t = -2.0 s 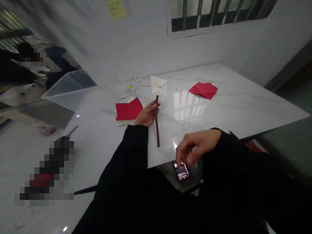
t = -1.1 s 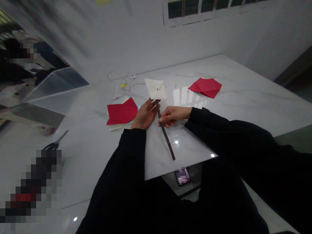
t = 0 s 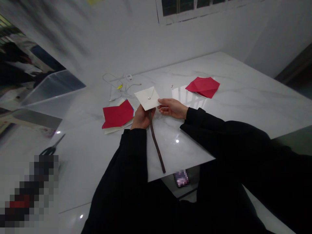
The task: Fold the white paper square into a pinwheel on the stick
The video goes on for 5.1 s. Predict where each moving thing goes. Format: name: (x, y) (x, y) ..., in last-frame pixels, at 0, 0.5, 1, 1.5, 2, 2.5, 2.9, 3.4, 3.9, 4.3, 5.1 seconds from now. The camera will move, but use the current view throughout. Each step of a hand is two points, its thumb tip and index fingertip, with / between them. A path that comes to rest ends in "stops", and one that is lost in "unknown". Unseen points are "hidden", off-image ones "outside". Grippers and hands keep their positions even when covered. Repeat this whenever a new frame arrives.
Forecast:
white folded paper square: (148, 98) (149, 100) (148, 100) (150, 101) (149, 100) (152, 98) (151, 98) (154, 99) (155, 101) stops
long brown stick: (156, 142) (150, 144) (147, 147) (146, 147) (148, 146) (153, 146) (151, 147) (152, 150) (152, 152) stops
small metal pin: (149, 98) (150, 100) (149, 100) (151, 101) (150, 100) (153, 98) (151, 98) (155, 99) (157, 100) hidden hidden
left hand: (147, 97)/(149, 93) (149, 97)/(149, 92) (148, 96)/(151, 93) (151, 99)/(152, 95) (151, 98)/(151, 96) (147, 100)/(147, 100) (154, 98)/(151, 104) (156, 100)/(152, 106) (158, 100)/(155, 104) (160, 102)/(156, 106) (160, 103)/(156, 108)
right hand: (157, 100)/(158, 103) (157, 102)/(160, 104) (157, 103)/(159, 104) (158, 103)/(161, 103) (157, 103)/(161, 104) (160, 100)/(163, 101) (159, 101)/(161, 102) (158, 98)/(159, 90) (157, 101)/(155, 100) (157, 102)/(157, 102) (157, 103)/(158, 103)

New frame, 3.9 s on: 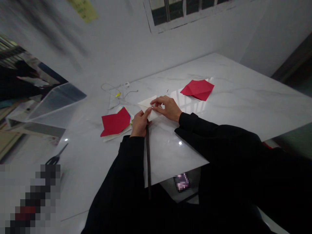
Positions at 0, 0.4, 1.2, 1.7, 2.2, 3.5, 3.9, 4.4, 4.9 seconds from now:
long brown stick: (149, 158) (148, 159) (148, 159) (148, 159) (148, 159) (158, 159) (162, 159) (162, 158) (156, 159)
small metal pin: (152, 107) hidden hidden hidden (153, 110) (172, 102) (169, 103) hidden hidden
left hand: (153, 107)/(151, 110) (154, 108)/(152, 112) (155, 109)/(152, 114) (155, 110)/(152, 114) (153, 111)/(153, 114) (148, 111)/(149, 112) (150, 111)/(151, 112) (149, 108)/(153, 114) (154, 109)/(154, 112)
right hand: (152, 108)/(151, 106) (152, 108)/(153, 109) (153, 109)/(153, 109) (154, 110)/(151, 110) (155, 110)/(153, 110) (173, 100)/(172, 100) (172, 102)/(168, 102) (160, 99)/(161, 96) (157, 104)/(163, 102)

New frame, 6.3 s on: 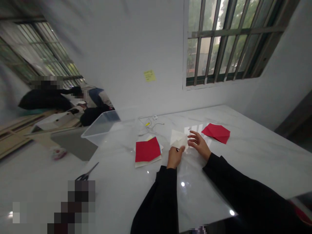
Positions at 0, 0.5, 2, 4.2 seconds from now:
white folded paper square: (179, 140) (184, 144) (185, 143) (211, 128)
long brown stick: (177, 150) hidden (178, 203) (186, 188)
right hand: (188, 142)/(190, 133) (191, 141)/(190, 134) (187, 148)/(189, 133) (215, 127)/(212, 121)

